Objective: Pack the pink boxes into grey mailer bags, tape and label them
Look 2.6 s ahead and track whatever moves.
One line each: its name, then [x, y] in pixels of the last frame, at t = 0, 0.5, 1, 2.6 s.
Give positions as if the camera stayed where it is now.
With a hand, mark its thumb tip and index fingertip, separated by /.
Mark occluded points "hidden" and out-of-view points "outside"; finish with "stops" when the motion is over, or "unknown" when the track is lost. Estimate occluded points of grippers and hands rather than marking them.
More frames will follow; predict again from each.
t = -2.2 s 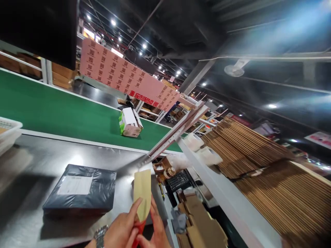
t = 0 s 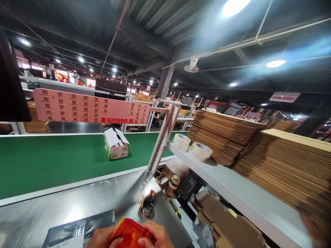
red and yellow sticker: [131, 235] [126, 239] outside [102, 232]
right hand: [139, 242]/[137, 235] [132, 234]/[131, 229] [129, 232]/[128, 231] [107, 234]/[108, 228]

